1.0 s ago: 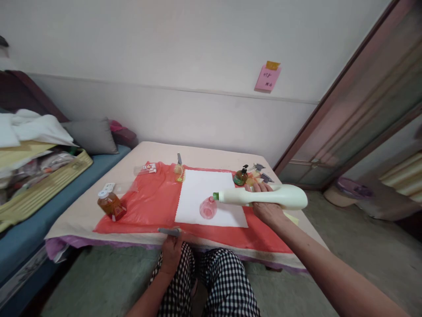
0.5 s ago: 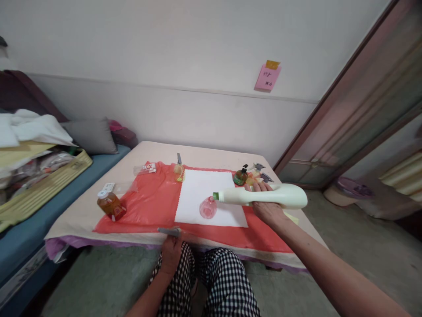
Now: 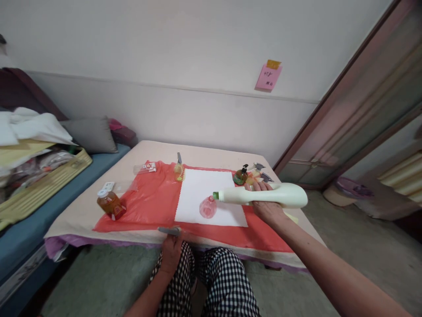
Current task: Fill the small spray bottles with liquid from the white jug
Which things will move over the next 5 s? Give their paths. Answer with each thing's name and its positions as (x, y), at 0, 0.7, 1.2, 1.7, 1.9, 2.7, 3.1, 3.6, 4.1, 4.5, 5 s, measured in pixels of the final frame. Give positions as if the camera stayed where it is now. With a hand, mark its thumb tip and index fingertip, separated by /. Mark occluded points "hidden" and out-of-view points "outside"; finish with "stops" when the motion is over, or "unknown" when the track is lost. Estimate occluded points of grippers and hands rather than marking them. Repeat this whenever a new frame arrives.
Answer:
white jug with green spout: (267, 195) (267, 196) (268, 195) (258, 201) (235, 186) (226, 182) stops
pink spray bottle: (208, 207) (208, 207) (208, 207) (208, 207) (208, 207) (211, 208) (213, 210) (221, 218) (221, 223) (221, 225) (218, 234)
grey trigger spray head: (171, 232) (171, 231) (170, 232) (172, 232) (172, 232) (173, 230) (166, 230) (177, 211) (201, 209) (201, 205) (198, 205)
left hand: (182, 232)/(182, 234) (182, 232)/(181, 236) (182, 233)/(181, 238) (183, 231)/(182, 231) (183, 231)/(182, 230) (184, 230)/(182, 228) (180, 226)/(179, 229) (190, 207)/(190, 204) (214, 212)/(210, 207) (213, 209)/(214, 205) (210, 209)/(211, 205)
right hand: (253, 195)/(246, 184) (253, 196)/(246, 185) (253, 196)/(246, 185) (248, 203)/(248, 191) (228, 195)/(233, 191) (205, 217)/(218, 200) (207, 212)/(211, 200) (223, 227)/(226, 206) (223, 231)/(228, 209) (222, 235)/(226, 211) (214, 246)/(220, 217)

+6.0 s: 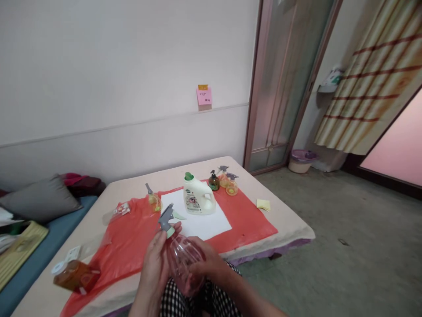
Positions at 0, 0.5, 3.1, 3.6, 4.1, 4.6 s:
pink spray bottle: (185, 263) (185, 263) (219, 193) stops
grey trigger spray head: (169, 218) (162, 228) (219, 182) stops
yellow spray bottle: (154, 202) (154, 202) (154, 202) (155, 200) (167, 209) (197, 260)
grey trigger spray head: (149, 189) (149, 189) (149, 189) (149, 188) (145, 198) (172, 234)
left hand: (167, 229)/(171, 224) (166, 228)/(169, 226) (171, 250)/(173, 249) (157, 194)/(152, 195) (162, 203)/(158, 201) (193, 262)/(191, 240)
right hand: (185, 273)/(182, 243) (184, 275)/(181, 243) (242, 238)/(246, 235) unknown

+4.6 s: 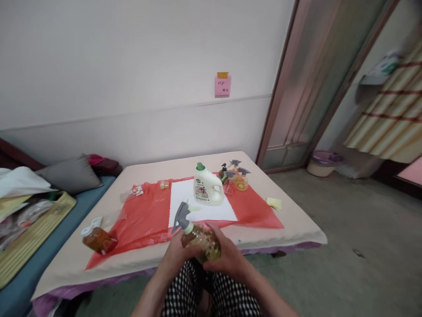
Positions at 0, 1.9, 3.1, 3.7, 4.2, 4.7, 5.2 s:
yellow spray bottle: (204, 243) (188, 254) (194, 209) stops
grey trigger spray head: (183, 217) (167, 224) (161, 241) (164, 244) (163, 245) (164, 244) (160, 247)
yellow sticky note pad: (274, 203) (274, 203) (274, 203) (274, 203) (274, 201) (269, 209) (267, 210)
left hand: (201, 244)/(199, 224) (177, 225)/(175, 232) (169, 238)/(171, 242) (171, 240)/(173, 244) (170, 241)/(171, 245) stops
right hand: (202, 269)/(205, 221) (194, 275)/(190, 242) (222, 244)/(226, 239) (252, 230)/(254, 225) (272, 212)/(271, 208) (263, 223)/(267, 220) (235, 220)/(235, 217)

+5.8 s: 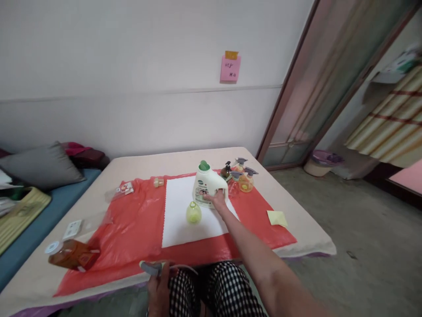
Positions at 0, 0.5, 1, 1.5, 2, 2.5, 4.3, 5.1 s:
white jug with green spout: (210, 186) (225, 190) (251, 205) (246, 200) (245, 196) (244, 196) stops
right hand: (202, 194)/(210, 183) (215, 200)/(220, 191) (238, 212)/(233, 196) (232, 201)/(226, 189) (232, 197)/(225, 188) (230, 196)/(224, 188) (229, 194)/(222, 185) (230, 194)/(222, 184)

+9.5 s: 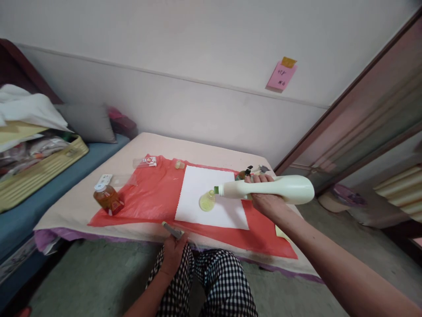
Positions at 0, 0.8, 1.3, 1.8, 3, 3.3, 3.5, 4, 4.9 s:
white jug with green spout: (269, 188) (267, 186) (266, 183) (264, 180) (244, 167) (223, 172) stops
yellow spray bottle: (207, 202) (207, 202) (207, 202) (207, 202) (207, 202) (207, 202) (207, 202) (208, 202) (228, 218)
right hand: (254, 186)/(248, 179) (252, 185)/(246, 179) (249, 183)/(242, 177) (245, 180)/(238, 177) (235, 172)/(238, 167) (216, 172)/(219, 171) (218, 176)/(222, 174) (206, 212)/(217, 196) (225, 229)/(235, 206)

